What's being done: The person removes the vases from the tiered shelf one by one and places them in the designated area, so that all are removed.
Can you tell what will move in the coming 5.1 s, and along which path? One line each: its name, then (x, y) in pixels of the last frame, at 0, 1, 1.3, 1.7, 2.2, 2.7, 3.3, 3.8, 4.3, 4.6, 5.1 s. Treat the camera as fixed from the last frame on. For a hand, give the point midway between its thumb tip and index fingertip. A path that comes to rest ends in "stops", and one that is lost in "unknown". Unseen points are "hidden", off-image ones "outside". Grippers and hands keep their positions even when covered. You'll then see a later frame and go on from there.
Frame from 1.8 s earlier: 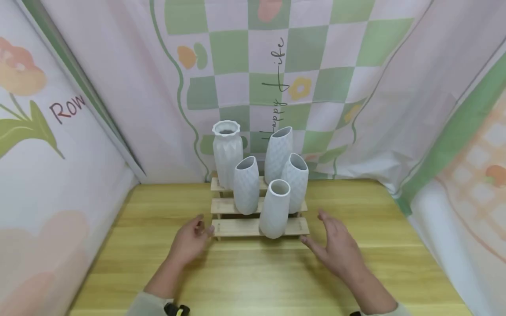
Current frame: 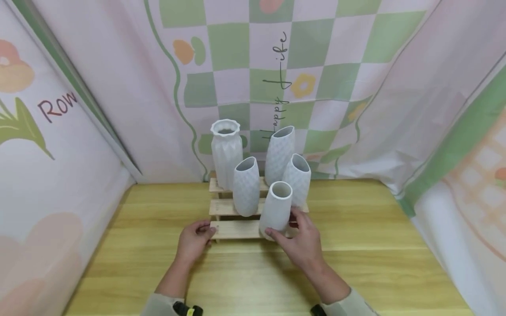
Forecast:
smooth white tapered vase: (276, 212) (281, 215) (288, 218) (297, 218) (307, 218) (318, 215) (328, 210) (337, 203) (337, 199) stops
right hand: (287, 220) (293, 224) (299, 226) (308, 227) (319, 227) (329, 224) (338, 218) (345, 211) (347, 205) stops

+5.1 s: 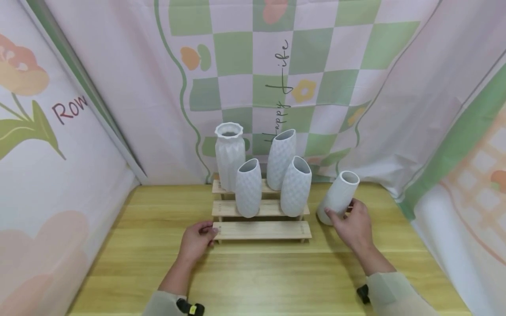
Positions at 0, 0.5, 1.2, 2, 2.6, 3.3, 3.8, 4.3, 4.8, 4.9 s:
right hand: (348, 204) (349, 204) (352, 206) (345, 208) (333, 206) (316, 198) (305, 197) stops

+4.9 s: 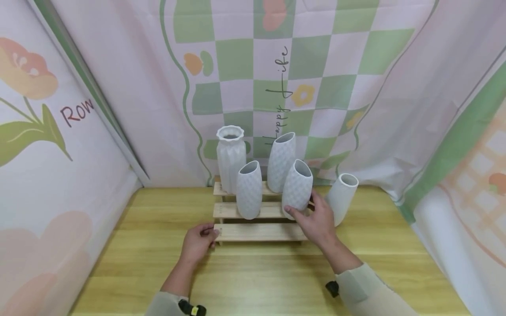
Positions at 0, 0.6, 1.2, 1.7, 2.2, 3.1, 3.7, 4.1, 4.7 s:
white diamond-textured vase: (297, 189) (301, 193) (308, 197) (312, 203) (319, 205) (341, 213) (353, 215) (359, 216) (364, 214)
right hand: (305, 197) (309, 201) (316, 206) (321, 209) (326, 214) (350, 223) (361, 225) (366, 225) (373, 222)

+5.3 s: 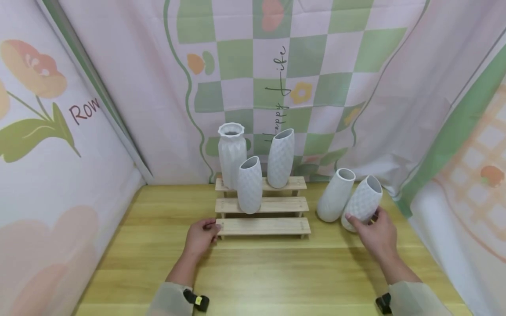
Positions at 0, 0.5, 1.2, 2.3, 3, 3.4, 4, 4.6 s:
right hand: (372, 211) (370, 207) (370, 207) (377, 209) (366, 212) (356, 214) (338, 211) (319, 209)

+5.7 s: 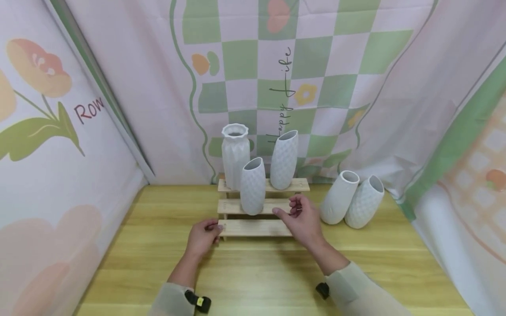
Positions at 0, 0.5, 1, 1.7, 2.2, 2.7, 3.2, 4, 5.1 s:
white diamond-textured vase: (253, 186) (253, 186) (253, 186) (253, 186) (253, 187) (256, 190) (262, 192) (274, 198) (296, 211)
right hand: (292, 205) (282, 201) (273, 195) (263, 194) (263, 194) (266, 197) (271, 198) (283, 208) (306, 219)

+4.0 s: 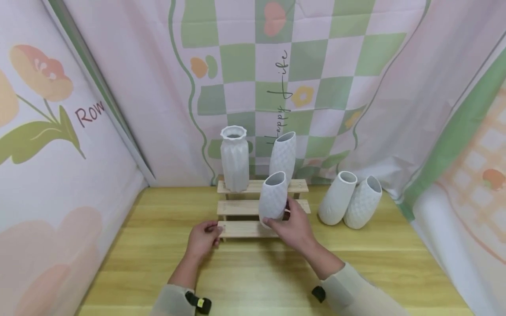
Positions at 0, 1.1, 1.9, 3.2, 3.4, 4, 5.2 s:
white diamond-textured vase: (273, 199) (295, 212) (312, 216) (337, 219) stops
right hand: (282, 208) (304, 220) (321, 223) (345, 225) (346, 226) (346, 225) (351, 225)

